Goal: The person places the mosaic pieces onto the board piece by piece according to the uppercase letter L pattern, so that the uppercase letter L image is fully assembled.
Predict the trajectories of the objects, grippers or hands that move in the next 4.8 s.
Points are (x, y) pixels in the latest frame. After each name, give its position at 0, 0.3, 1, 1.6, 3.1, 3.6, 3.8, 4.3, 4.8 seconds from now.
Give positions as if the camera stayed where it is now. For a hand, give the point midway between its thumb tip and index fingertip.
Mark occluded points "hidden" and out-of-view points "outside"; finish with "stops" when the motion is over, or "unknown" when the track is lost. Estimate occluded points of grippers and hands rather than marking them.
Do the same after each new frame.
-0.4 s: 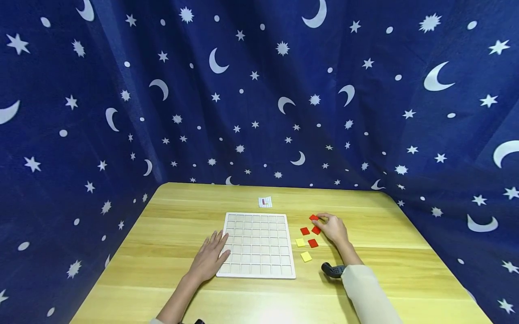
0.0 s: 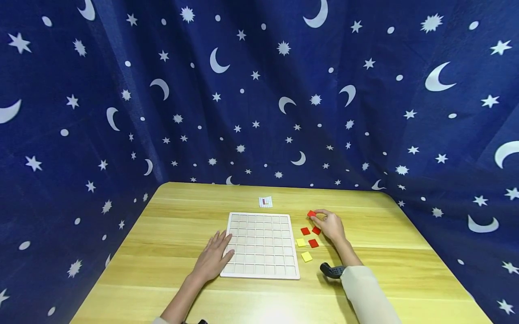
red square mosaic tile: (311, 214) (290, 212) (254, 224) stops
red square mosaic tile: (316, 230) (316, 230) (316, 230) (316, 230) (317, 230) (316, 226) (308, 224) (271, 234) (252, 233)
right hand: (319, 217) (297, 214) (260, 226) (257, 226) (324, 231) (325, 230) (316, 228) (279, 237) (259, 235)

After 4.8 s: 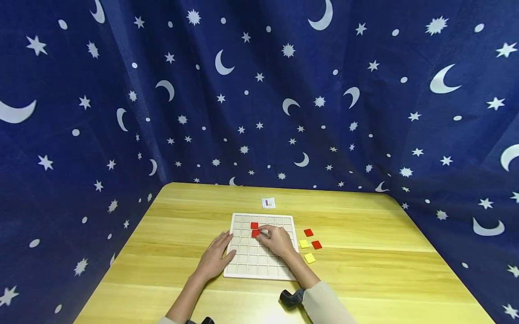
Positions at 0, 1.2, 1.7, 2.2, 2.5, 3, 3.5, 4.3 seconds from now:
red square mosaic tile: (308, 232) (308, 232) (308, 232) (309, 231) (311, 229) (304, 225) (270, 237) (253, 240)
right hand: (263, 235) (276, 233) (311, 231) (316, 235) (320, 234) (313, 229) (279, 241) (261, 243)

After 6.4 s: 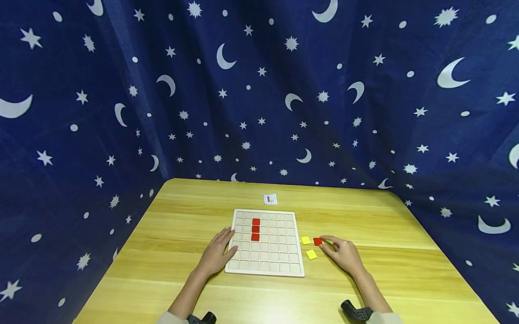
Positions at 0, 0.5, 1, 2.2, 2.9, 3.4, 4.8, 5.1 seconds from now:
red square mosaic tile: (318, 241) (317, 238) (290, 245) (255, 245) stops
yellow square mosaic tile: (305, 240) (305, 240) (305, 240) (305, 240) (305, 240) (305, 240) (303, 235) (285, 240)
right hand: (327, 245) (327, 243) (299, 249) (263, 249) (266, 249) (288, 247) (311, 238) (293, 245)

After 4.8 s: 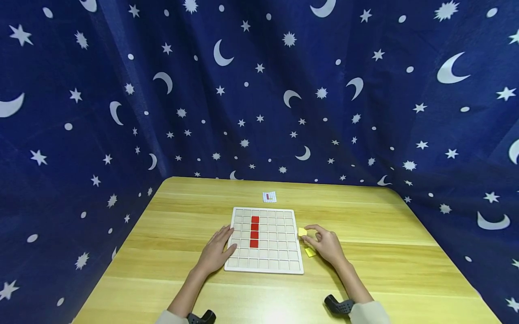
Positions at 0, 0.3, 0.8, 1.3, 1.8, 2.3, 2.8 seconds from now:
yellow square mosaic tile: (302, 232) (284, 238) (266, 243) stops
yellow square mosaic tile: (311, 252) (311, 252) (311, 252) (311, 252) (311, 251) (311, 251) (308, 240)
right hand: (310, 236) (292, 243) (271, 247) (270, 248) (291, 252) (316, 254) (315, 245)

